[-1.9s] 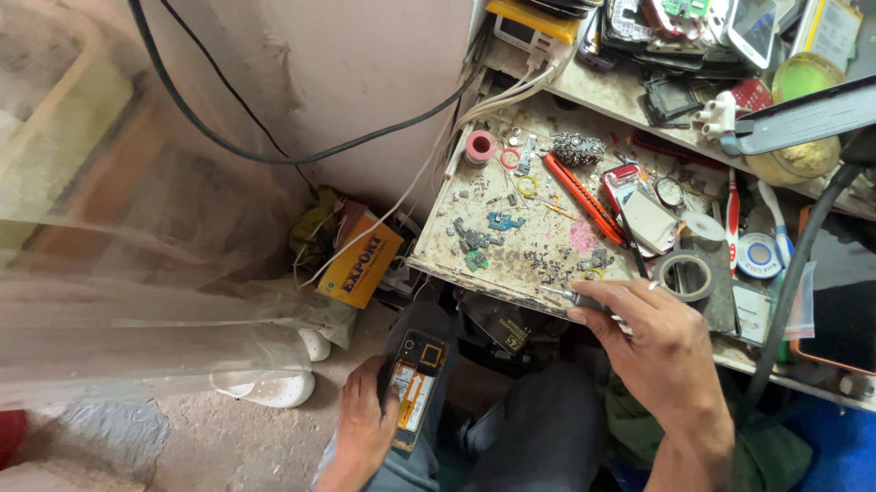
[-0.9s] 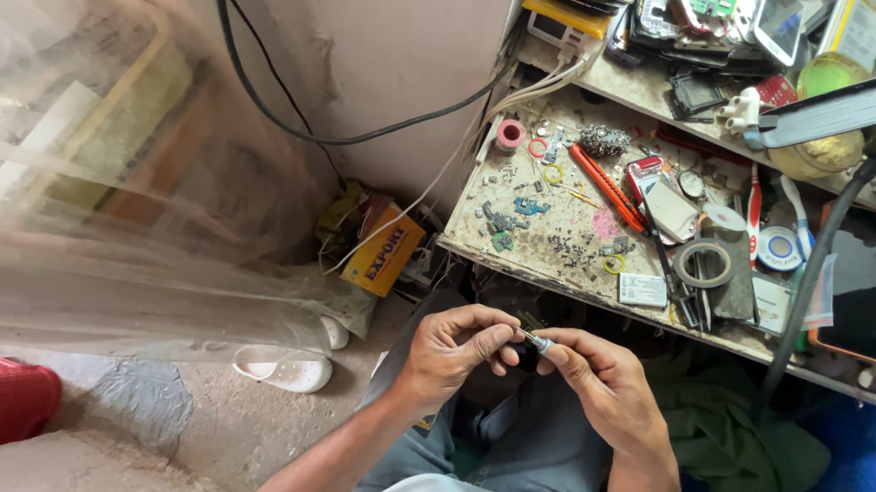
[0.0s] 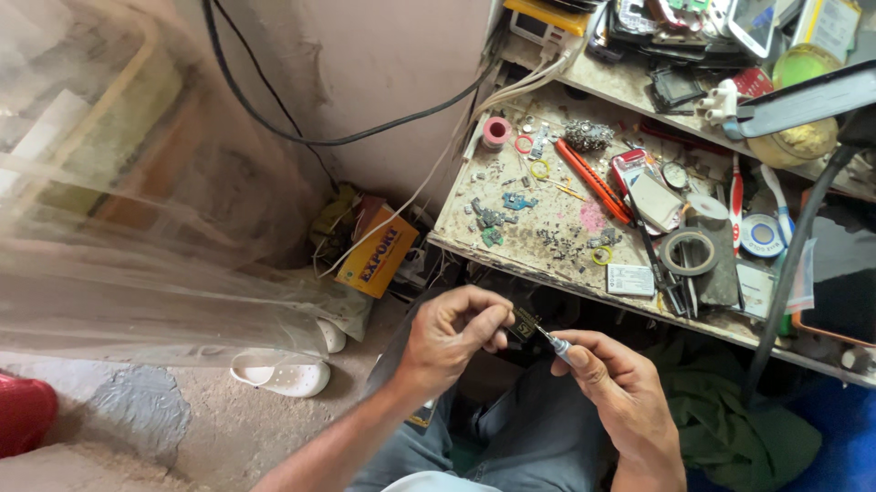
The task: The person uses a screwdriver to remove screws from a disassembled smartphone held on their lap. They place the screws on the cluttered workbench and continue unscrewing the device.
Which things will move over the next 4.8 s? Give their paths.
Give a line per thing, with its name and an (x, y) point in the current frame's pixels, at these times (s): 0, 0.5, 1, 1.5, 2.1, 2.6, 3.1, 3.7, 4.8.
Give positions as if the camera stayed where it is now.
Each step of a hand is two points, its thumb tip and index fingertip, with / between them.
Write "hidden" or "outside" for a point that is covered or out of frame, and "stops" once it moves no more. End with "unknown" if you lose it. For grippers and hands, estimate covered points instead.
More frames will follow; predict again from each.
opened black smartphone with orange and white battery: (423, 407) (423, 407) (423, 407) (423, 407) (423, 407) (423, 407) (423, 407) (423, 407) (427, 365)
silver and black precision screwdriver: (561, 348) (581, 361) (603, 310) (582, 283) (537, 351) (521, 394) (521, 395) (554, 409) (627, 311)
left hand: (503, 311)/(509, 304) (544, 236)/(557, 226) (457, 320)/(458, 309) (430, 350)/(430, 339) (469, 348)/(483, 337) (449, 366)/(466, 376) (446, 366)/(462, 374) (486, 189)/(478, 185) (441, 399)/(441, 390)
right hand: (573, 354)/(555, 339) (593, 368)/(576, 352) (586, 315)/(601, 292) (556, 290)/(567, 263) (524, 364)/(533, 331) (504, 405)/(512, 371) (503, 407)/(509, 374) (540, 414)/(547, 388) (607, 305)/(615, 294)

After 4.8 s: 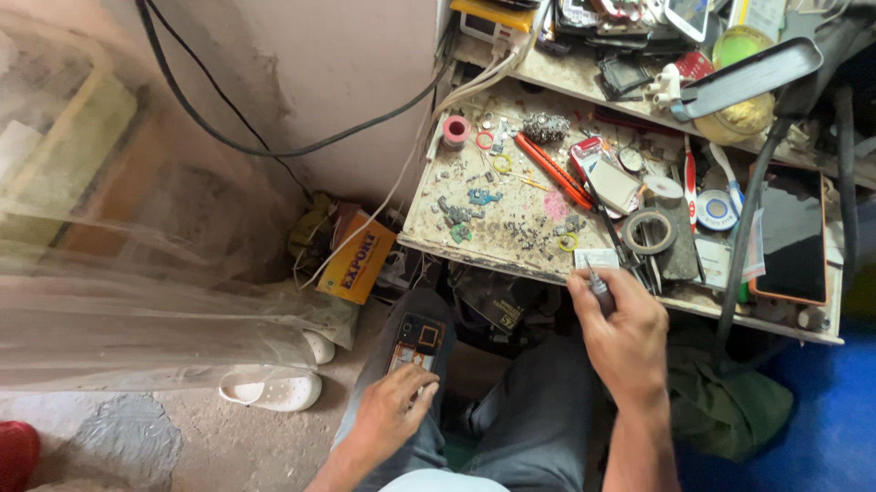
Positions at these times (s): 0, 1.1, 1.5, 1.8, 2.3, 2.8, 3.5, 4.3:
silver and black precision screwdriver: (598, 286) (587, 248) (578, 249) (568, 238) hidden hidden (553, 215) (545, 206)
right hand: (579, 282)/(586, 271) (571, 241)/(575, 229) (550, 248)/(563, 233) (528, 241)/(553, 219) (506, 233)/(542, 202) (504, 220)/(535, 197) (536, 212)/(543, 202) (535, 210)/(544, 203)

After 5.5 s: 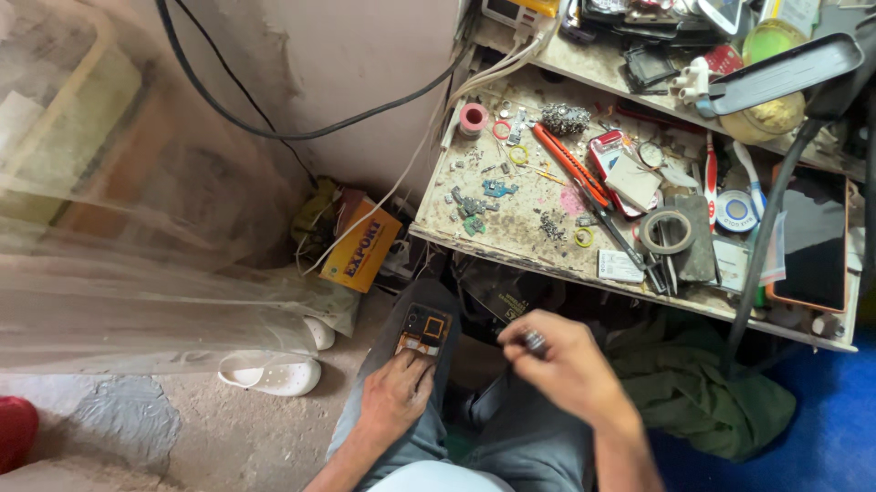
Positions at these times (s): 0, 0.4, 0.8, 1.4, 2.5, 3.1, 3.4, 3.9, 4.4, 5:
silver and black precision screwdriver: (534, 342) (545, 352) (594, 230) (586, 219) (592, 198) (591, 161) (567, 205) hidden hidden (550, 182)
right hand: (513, 353)/(508, 341) (525, 355)/(529, 347) (552, 246)/(596, 213) (553, 224)/(593, 203) (555, 203)/(560, 189) (561, 161)/(560, 149) (532, 218)/(564, 190) (531, 208)/(575, 178) (538, 220)/(588, 180) (528, 178)/(540, 168)

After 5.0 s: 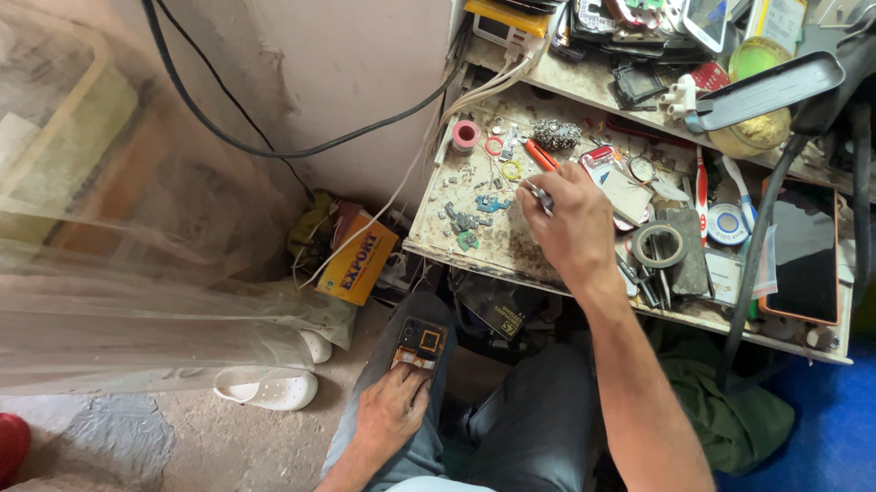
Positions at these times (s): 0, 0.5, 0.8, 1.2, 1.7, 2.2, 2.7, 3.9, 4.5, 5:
opened black smartphone with orange and white battery: (416, 357) (416, 354) (415, 355) (416, 357) (408, 379) stops
silver and black precision screwdriver: (542, 198) (532, 173) (529, 175) (539, 173) (567, 183) (618, 246) (593, 250) (567, 259) (556, 269) (556, 278)
tiny silver metal part: hidden hidden hidden hidden hidden hidden (512, 203) (517, 244) (512, 256) (506, 267)
left hand: (427, 386)/(428, 376) (426, 383)/(426, 373) (425, 384)/(425, 374) (434, 389)/(433, 379) (462, 214)/(458, 207) (474, 176)/(473, 182) (509, 206)/(501, 208) (502, 246)/(504, 238) (501, 267)/(499, 249) (497, 279)/(494, 266)
right hand: (521, 194)/(532, 184) (523, 180)/(535, 166) (521, 182)/(534, 166) (528, 177)/(539, 166) (536, 188)/(535, 174) (569, 240)/(573, 225) (545, 243)/(547, 226) (538, 246)/(530, 240) (528, 257)/(518, 251) (524, 267)/(515, 260)

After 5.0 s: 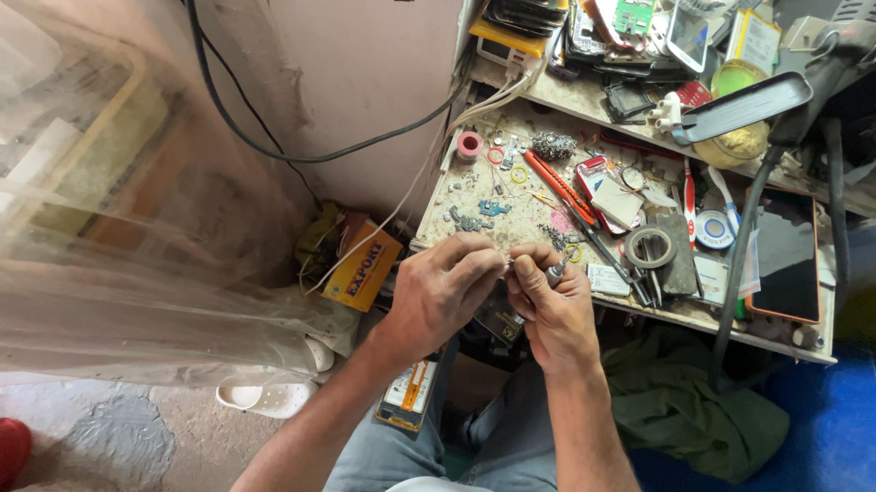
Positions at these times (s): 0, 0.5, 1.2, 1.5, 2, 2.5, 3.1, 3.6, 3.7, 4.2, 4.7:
silver and black precision screwdriver: (554, 273) (554, 279) (558, 285) (573, 288) (611, 312) (608, 329) (551, 402) (581, 370) (578, 363) (568, 333) (565, 331)
tiny silver metal part: (508, 261) (505, 265) (507, 266) (528, 269) (568, 289) (564, 311) (517, 384) hidden hidden hidden hidden
left hand: (499, 271)/(497, 257) (497, 270)/(491, 255) (498, 275)/(495, 259) (497, 239)/(491, 226) (482, 186)/(480, 187) (489, 214)/(477, 210) (515, 384)/(511, 356) (578, 343)/(560, 279) (572, 336)/(540, 260) (548, 323)/(538, 264) (554, 326)/(543, 314)
right hand: (525, 263)/(516, 257) (522, 267)/(513, 258) (523, 271)/(515, 259) (542, 271)/(535, 262) (583, 292)/(573, 285) (576, 314)/(560, 309) (526, 382)/(518, 376) (571, 323)/(568, 321) (572, 313)/(569, 311) (563, 279)/(563, 280) (557, 276)/(559, 266)

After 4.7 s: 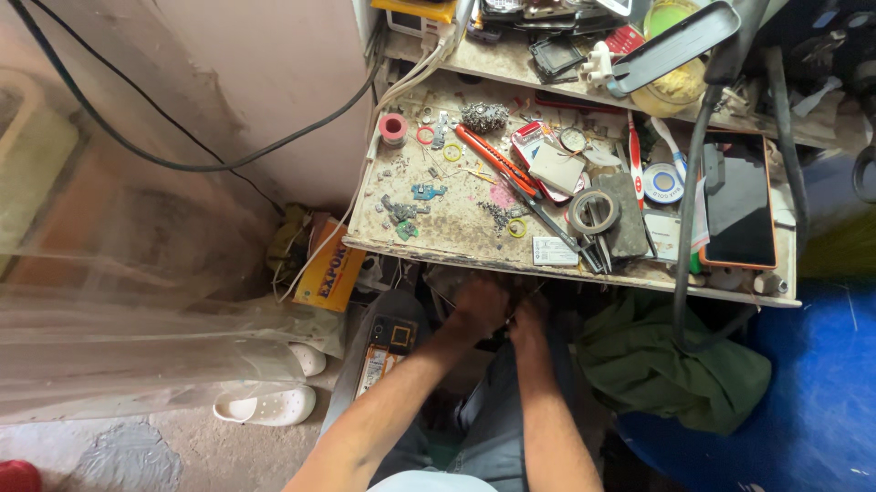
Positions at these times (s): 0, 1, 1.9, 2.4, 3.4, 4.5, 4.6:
silver and black precision screwdriver: (526, 306) (538, 301) (567, 320) (549, 227) (674, 230) (676, 221) (661, 220)
dark tape roll: (593, 212) (593, 212) (593, 212) (593, 212) (593, 212) (626, 216) (624, 213)
slim black pen-like tool: (541, 216) (541, 216) (541, 216) (526, 201) (644, 192) hidden hidden
left hand: (515, 302)/(504, 291) (509, 288)/(497, 283) (383, 363)/(384, 341) (392, 372)/(396, 350) stops
right hand: (510, 251)/(514, 240) (516, 260)/(518, 258) (526, 309)/(525, 295) (537, 221)/(541, 203) (649, 217)/(664, 202) (642, 195)/(665, 193) (627, 200)/(649, 192)

